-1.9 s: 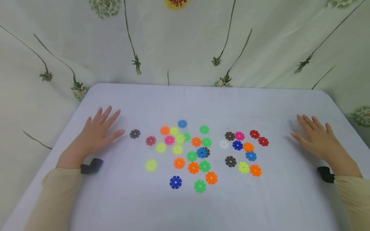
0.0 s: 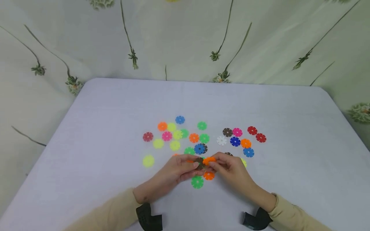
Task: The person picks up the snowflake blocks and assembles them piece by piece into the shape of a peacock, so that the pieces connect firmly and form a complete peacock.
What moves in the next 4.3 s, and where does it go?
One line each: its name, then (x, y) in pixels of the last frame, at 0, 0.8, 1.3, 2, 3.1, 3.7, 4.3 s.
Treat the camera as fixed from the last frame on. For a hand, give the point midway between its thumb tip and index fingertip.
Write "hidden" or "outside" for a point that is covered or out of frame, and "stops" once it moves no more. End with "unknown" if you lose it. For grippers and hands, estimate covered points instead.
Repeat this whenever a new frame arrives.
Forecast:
brown snowflake block: (199, 164) (190, 153) (195, 156) (200, 164) (194, 158) (199, 162) (200, 160)
orange snowflake block: (209, 161) (197, 151) (202, 162) (207, 171) (199, 166) (199, 172) (200, 172)
yellow snowflake block: (244, 163) (241, 163) (224, 152) (209, 160) (204, 161) (204, 169) (207, 168)
dark blue snowflake block: (235, 141) (235, 141) (235, 141) (235, 141) (236, 141) (208, 159) (209, 159)
left hand: (194, 162) (185, 155) (189, 160) (195, 167) (188, 160) (192, 162) (192, 161)
right hand: (200, 164) (229, 162) (216, 156) (201, 163) (226, 141) (200, 162) (202, 159)

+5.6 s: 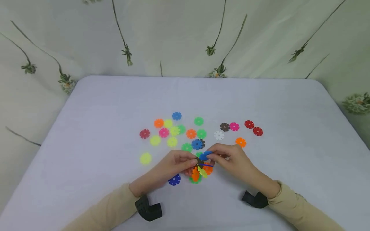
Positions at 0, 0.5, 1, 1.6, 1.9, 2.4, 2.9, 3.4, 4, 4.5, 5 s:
brown snowflake block: (199, 162) (199, 163) (199, 159) (195, 157) (197, 160) (195, 168) (196, 176) (180, 114) (176, 104) stops
orange snowflake block: (195, 174) (194, 175) (195, 171) (194, 167) (194, 171) (191, 180) (192, 187) (183, 121) (181, 108) stops
yellow snowflake block: (202, 172) (201, 173) (202, 169) (201, 165) (201, 170) (199, 180) (200, 189) (186, 117) (183, 104) stops
dark blue snowflake block: (208, 166) (207, 167) (208, 161) (203, 158) (206, 165) (205, 175) (206, 183) (188, 111) (182, 99) stops
light blue snowflake block: (206, 155) (204, 157) (204, 153) (199, 150) (203, 156) (203, 167) (206, 173) (183, 107) (178, 98) stops
pink snowflake block: (234, 126) (234, 126) (234, 126) (234, 125) (219, 131) (200, 157) (199, 168) (177, 109) (173, 99) stops
red snowflake block: (145, 133) (145, 133) (145, 133) (145, 133) (145, 133) (145, 133) (145, 133) (145, 133) (145, 133) (145, 133) (164, 132)
orange snowflake block: (241, 142) (241, 142) (241, 142) (241, 142) (241, 142) (241, 142) (241, 142) (241, 142) (241, 142) (242, 146) (232, 137)
left hand: (191, 163) (191, 166) (190, 160) (187, 159) (189, 162) (189, 168) (190, 172) (171, 118) (165, 106) (140, 130) (164, 136)
right hand: (201, 158) (197, 162) (197, 158) (227, 125) (212, 130) (194, 157) (194, 165) (222, 136) (231, 137) (232, 147) (225, 142)

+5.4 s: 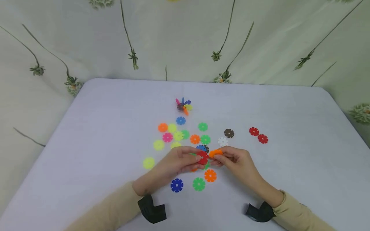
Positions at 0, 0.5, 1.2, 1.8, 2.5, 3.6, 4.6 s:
red snowflake block: (202, 158) (202, 158) (196, 153) (203, 163) (198, 157) hidden (134, 125)
orange snowflake block: (216, 153) (212, 158) (204, 156) (210, 169) (203, 164) hidden (139, 126)
brown snowflake block: hidden hidden (230, 158) (216, 158) (207, 155) hidden (141, 121)
orange snowflake block: (163, 128) (163, 128) (163, 128) (163, 128) (163, 128) hidden (200, 153)
brown snowflake block: (229, 133) (229, 133) (229, 133) (229, 133) (229, 133) (232, 133) (211, 150)
right hand: (206, 158) (201, 162) (221, 158) (205, 162) (205, 158) (220, 134) (204, 152)

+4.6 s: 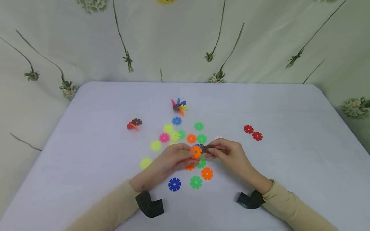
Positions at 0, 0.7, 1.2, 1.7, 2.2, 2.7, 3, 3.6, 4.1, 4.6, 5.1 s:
orange snowflake block: (196, 152) (196, 150) (184, 137) (192, 148) (192, 149) (183, 135) (189, 147) (193, 150) (194, 153) (159, 115) (159, 121)
brown snowflake block: (206, 148) (203, 148) (191, 144) (197, 154) (198, 153) (191, 140) (191, 153) (195, 159) (197, 162) (165, 117) (165, 121)
light blue snowflake block: hidden hidden (198, 149) (201, 144) (200, 145) (192, 133) (196, 150) (201, 154) (201, 156) (167, 112) (165, 116)
green snowflake block: (201, 139) (201, 139) (201, 139) (201, 139) (201, 139) (201, 139) (203, 142) (202, 145) (201, 149) (164, 108) (161, 113)
left hand: (186, 153) (186, 151) (178, 141) (184, 149) (184, 149) (179, 140) (182, 145) (185, 151) (185, 153) (152, 118) (150, 126)
right hand: (200, 150) (196, 151) (190, 149) (195, 145) (192, 148) (194, 134) (196, 139) (196, 148) (194, 153) (208, 141) (211, 141)

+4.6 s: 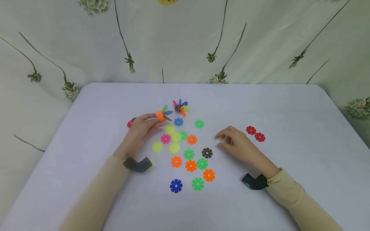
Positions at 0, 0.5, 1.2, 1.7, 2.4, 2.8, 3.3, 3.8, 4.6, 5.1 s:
yellow snowflake block: (157, 147) (157, 147) (177, 143) (195, 151) (195, 151) (195, 152) (191, 147) (194, 152) (197, 155) (196, 157)
white snowflake block: (220, 141) (221, 141) (215, 140) (205, 149) (204, 149) (204, 150) hidden hidden (204, 161) (205, 161)
red snowflake block: (251, 130) (251, 130) (251, 130) (251, 130) (251, 130) (251, 130) (251, 130) (241, 125) (221, 137) (206, 152)
left hand: (154, 119) (152, 127) (169, 144) (186, 150) (186, 149) (189, 150) (183, 148) (186, 152) stops
right hand: (210, 142) (213, 142) (207, 143) (197, 152) (195, 152) (194, 154) (244, 130) (238, 132) (213, 139) (197, 155)

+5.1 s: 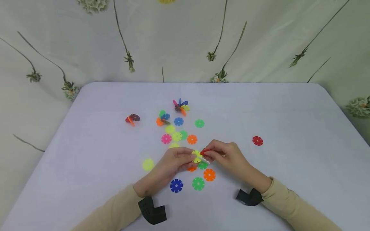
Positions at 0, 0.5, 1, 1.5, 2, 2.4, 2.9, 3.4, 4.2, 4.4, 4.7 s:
yellow snowflake block: (197, 157) (196, 157) (195, 154) (197, 158) (191, 148) (197, 156) (199, 160) (197, 159) (138, 135) stops
white snowflake block: (205, 161) (204, 162) (203, 159) (204, 164) (198, 154) (201, 165) (203, 170) (201, 169) (143, 139) stops
red snowflake block: (206, 152) (205, 153) (207, 151) (205, 155) (199, 146) (205, 158) (210, 162) (207, 162) (145, 132) stops
red snowflake block: (257, 141) (257, 141) (257, 141) (257, 141) (258, 141) (226, 139) (206, 155) (204, 153) (143, 128) stops
left hand: (188, 154) (187, 155) (186, 153) (189, 156) (184, 149) (188, 154) (190, 159) (187, 156) (127, 133) unknown
right hand: (197, 155) (197, 155) (199, 153) (196, 158) (248, 143) (219, 143) (197, 158) (197, 156) (202, 150) (201, 150) (198, 153)

